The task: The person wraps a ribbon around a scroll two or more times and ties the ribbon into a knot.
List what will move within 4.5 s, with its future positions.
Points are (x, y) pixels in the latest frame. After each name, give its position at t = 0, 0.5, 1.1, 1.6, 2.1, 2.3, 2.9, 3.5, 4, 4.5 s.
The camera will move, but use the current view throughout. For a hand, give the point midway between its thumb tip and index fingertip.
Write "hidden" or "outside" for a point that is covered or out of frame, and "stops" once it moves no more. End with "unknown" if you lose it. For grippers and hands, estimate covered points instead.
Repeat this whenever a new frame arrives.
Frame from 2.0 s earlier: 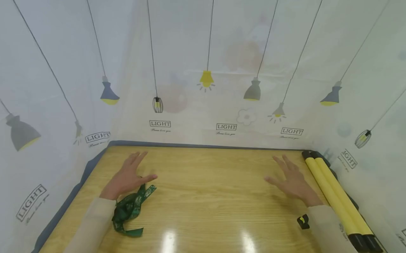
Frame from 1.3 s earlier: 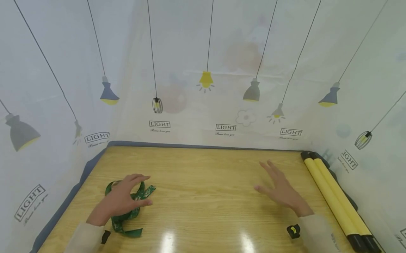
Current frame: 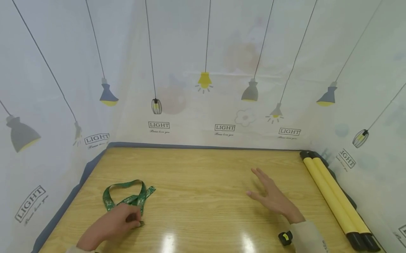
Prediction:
green patterned ribbon: (129, 200) (133, 183) (129, 195) (143, 194) (148, 194) (149, 194) (150, 195) (150, 194) (199, 187) (198, 186)
left hand: (145, 220) (157, 196) (181, 185) (199, 183) (207, 186) (208, 188) (209, 188) (205, 190) (196, 186) (189, 187)
right hand: (247, 177) (245, 176) (237, 176) (222, 177) (213, 187) (211, 191) (209, 196) (214, 190) (221, 185) (227, 182)

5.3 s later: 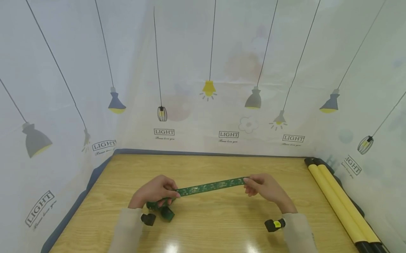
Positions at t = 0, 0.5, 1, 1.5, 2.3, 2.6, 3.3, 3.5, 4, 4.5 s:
green patterned ribbon: (193, 190) (190, 187) (187, 186) (190, 185) (194, 197) stops
left hand: (181, 193) (173, 190) (167, 188) (168, 185) (171, 195) stops
right hand: (243, 182) (250, 179) (257, 179) (265, 183) (271, 196) (271, 197) (274, 190) (279, 185) (293, 176) (308, 176)

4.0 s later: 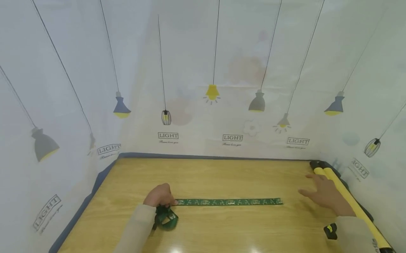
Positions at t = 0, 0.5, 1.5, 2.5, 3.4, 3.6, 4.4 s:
yellow scroll with dark end caps: (347, 201) (347, 201) (345, 207) (336, 201) (301, 199) (291, 199) (247, 200)
right hand: (298, 180) (314, 179) (328, 188) (322, 184) (292, 180) (283, 180) (240, 179)

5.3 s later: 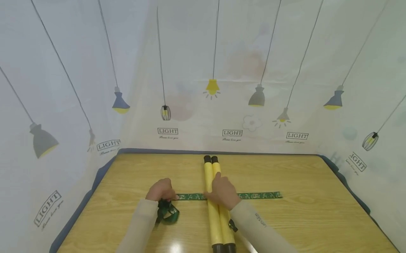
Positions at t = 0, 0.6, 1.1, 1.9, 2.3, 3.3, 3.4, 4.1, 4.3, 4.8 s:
left hand: (176, 195) (177, 195) (176, 195) (176, 195) (176, 195) (175, 197) (172, 197) (157, 194) (153, 195) (154, 198)
right hand: (211, 185) (209, 184) (215, 179) (243, 191) (250, 193) (255, 194) (257, 192) (266, 183) (272, 182) (283, 179)

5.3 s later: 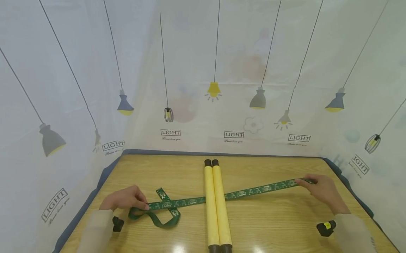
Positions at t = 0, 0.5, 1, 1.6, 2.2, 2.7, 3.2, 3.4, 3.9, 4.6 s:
green patterned ribbon: (201, 200) (202, 199) (203, 198) (227, 197) stops
left hand: (152, 204) (149, 194) (133, 188) (114, 186) (116, 182) (144, 188) (169, 196) (173, 198) (174, 198) (174, 190)
right hand: (293, 179) (305, 177) (326, 176) (344, 179) (343, 187) (308, 180) (273, 187) (267, 193) (264, 196) (258, 187)

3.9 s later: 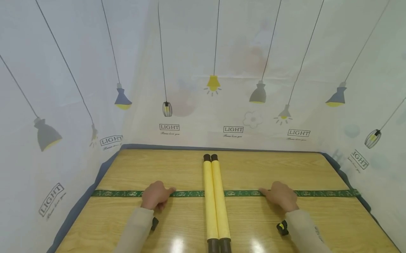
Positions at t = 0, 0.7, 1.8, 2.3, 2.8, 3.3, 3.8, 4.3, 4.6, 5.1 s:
green patterned ribbon: (226, 193) (227, 193) (227, 192) (227, 190) (217, 168) (217, 174) (218, 171) (218, 178) stops
left hand: (174, 193) (173, 185) (199, 168) (210, 169) (217, 175) (214, 172) (213, 165) (213, 173) (215, 179) (213, 171)
right hand: (263, 191) (257, 182) (239, 165) (225, 163) (218, 167) (219, 175) (222, 175) stops

